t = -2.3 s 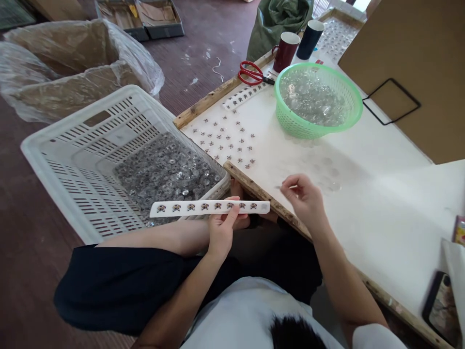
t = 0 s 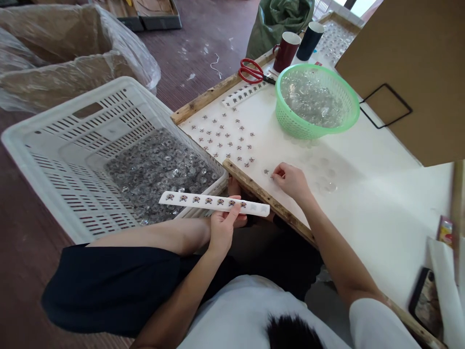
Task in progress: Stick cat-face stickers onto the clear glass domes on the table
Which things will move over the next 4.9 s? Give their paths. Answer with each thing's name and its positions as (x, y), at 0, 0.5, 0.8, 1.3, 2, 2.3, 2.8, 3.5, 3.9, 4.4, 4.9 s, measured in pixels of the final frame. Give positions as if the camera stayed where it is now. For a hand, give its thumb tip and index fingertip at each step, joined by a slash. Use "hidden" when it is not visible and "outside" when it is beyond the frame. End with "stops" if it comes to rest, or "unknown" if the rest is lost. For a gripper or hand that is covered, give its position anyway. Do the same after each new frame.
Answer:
white sticker backing strip: (214, 204) (216, 203) (219, 203) (219, 202) (222, 202) (228, 203) (227, 203) (229, 204) (238, 208) stops
cat-face sticker: (273, 175) (267, 168) stops
cat-face sticker: (243, 205) (246, 205) (250, 206) (281, 185) (271, 178) stops
cat-face sticker: (232, 204) (235, 204) (236, 203) (236, 203) (242, 205) (251, 205) (287, 170) hidden hidden hidden hidden
cat-face sticker: (220, 202) (223, 202) (225, 201) (225, 201) (231, 202) (233, 202) (231, 201) (234, 203) (245, 207) (253, 200) (282, 163)
cat-face sticker: (209, 201) (211, 201) (214, 201) (215, 200) (220, 199) (223, 198) (222, 197) (223, 199) (227, 200) (230, 201) (234, 202)
cat-face sticker: (196, 200) (199, 199) (202, 198) (202, 196) (208, 197) (211, 193) (211, 192) (212, 194) (222, 200) stops
cat-face sticker: (183, 199) (186, 198) (189, 196) (190, 194) (196, 193) (200, 189) (200, 188) (201, 189) (211, 197) stops
cat-face sticker: (170, 197) (173, 196) (176, 193) (178, 191) (183, 190) (189, 185) (190, 184) (190, 184) (198, 192) stops
right hand: (275, 175)/(275, 175) (259, 187)/(255, 185) (255, 202)/(254, 205) (283, 186)/(284, 187) (251, 201)/(247, 199) (259, 200)/(259, 203) (290, 171)/(291, 172) (265, 180)/(263, 177) (250, 213)/(249, 211) (262, 194)/(261, 197) (286, 162)/(286, 162)

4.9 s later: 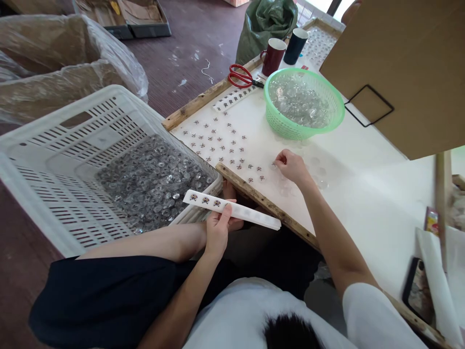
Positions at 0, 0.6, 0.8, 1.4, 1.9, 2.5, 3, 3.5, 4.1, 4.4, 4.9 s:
white sticker backing strip: (232, 209) (236, 211) (241, 213) (238, 212) (235, 209) (236, 209) (236, 210) (239, 215) (237, 211) stops
cat-face sticker: (227, 206) (230, 206) (235, 208) (234, 207) (234, 207) (283, 159) (272, 160) stops
cat-face sticker: (217, 204) (219, 203) (224, 203) (224, 202) (225, 204) (223, 200) (225, 201) (228, 204) (231, 204) (231, 206) (287, 170)
cat-face sticker: (206, 201) (208, 200) (214, 198) (214, 198) (214, 200) (213, 195) (214, 197) (220, 199) (221, 199) (222, 203) (220, 198)
cat-face sticker: (194, 198) (196, 197) (203, 194) (203, 195) (202, 195) (202, 191) (203, 192) (210, 193) (210, 195) (212, 198) (209, 194)
left hand: (230, 205)/(234, 202) (233, 208)/(232, 195) (238, 210)/(237, 200) (246, 217)/(240, 199) (243, 212)/(240, 199) (241, 212)/(237, 200) (242, 211)/(239, 202) (246, 215)/(243, 206) stops
right hand: (278, 163)/(277, 163) (264, 169)/(262, 162) (240, 197)/(236, 197) (237, 206)/(235, 205) (237, 208)/(238, 208) (286, 158)/(287, 158) (277, 159)/(274, 158) (232, 204)/(231, 205) (235, 205)/(235, 206) (236, 206)/(234, 206) (284, 175)/(288, 177)

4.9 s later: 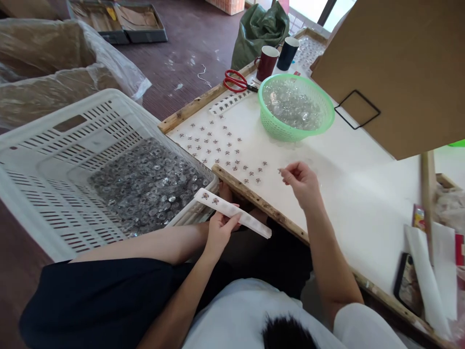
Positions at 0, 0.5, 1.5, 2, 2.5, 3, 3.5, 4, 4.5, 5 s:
white sticker backing strip: (233, 212) (235, 212) (234, 216) (235, 214) (239, 215) (239, 216) (241, 218) (242, 222) (242, 217) (241, 216)
cat-face sticker: (280, 171) (278, 183) (266, 178) stops
cat-face sticker: (216, 200) (217, 200) (225, 205) (226, 203) (287, 189) (276, 191) (272, 189) (268, 188) stops
cat-face sticker: (206, 196) (207, 195) (217, 199) (218, 198) (216, 195) (216, 195) (221, 195) (228, 200) (297, 187) (289, 189)
left hand: (243, 215)/(239, 208) (243, 215)/(239, 207) (247, 221)/(243, 217) (245, 221)/(243, 215) (247, 219)/(244, 211) (247, 218)/(244, 211) (248, 221)/(246, 213) (249, 226)/(248, 222) (249, 221)/(247, 213) (248, 220)/(246, 212)
right hand: (278, 176)/(282, 178) (280, 183)/(283, 184) (228, 206)/(229, 206) (228, 203)/(228, 204) (288, 187)/(291, 190) (278, 191)/(276, 192) (262, 189)/(257, 187) (231, 201)/(229, 201) (297, 184)/(300, 188) (290, 189)/(292, 193)

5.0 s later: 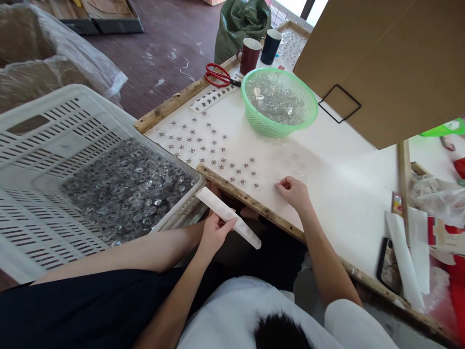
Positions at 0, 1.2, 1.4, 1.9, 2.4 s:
left hand: (236, 219)/(234, 212) (234, 221)/(232, 213) (232, 220)/(230, 213) (231, 217)/(228, 210) (235, 206)/(231, 198)
right hand: (278, 185)/(280, 189) (224, 177)/(229, 153) (199, 160)/(206, 139) (240, 153)/(233, 142) (282, 171)/(276, 170)

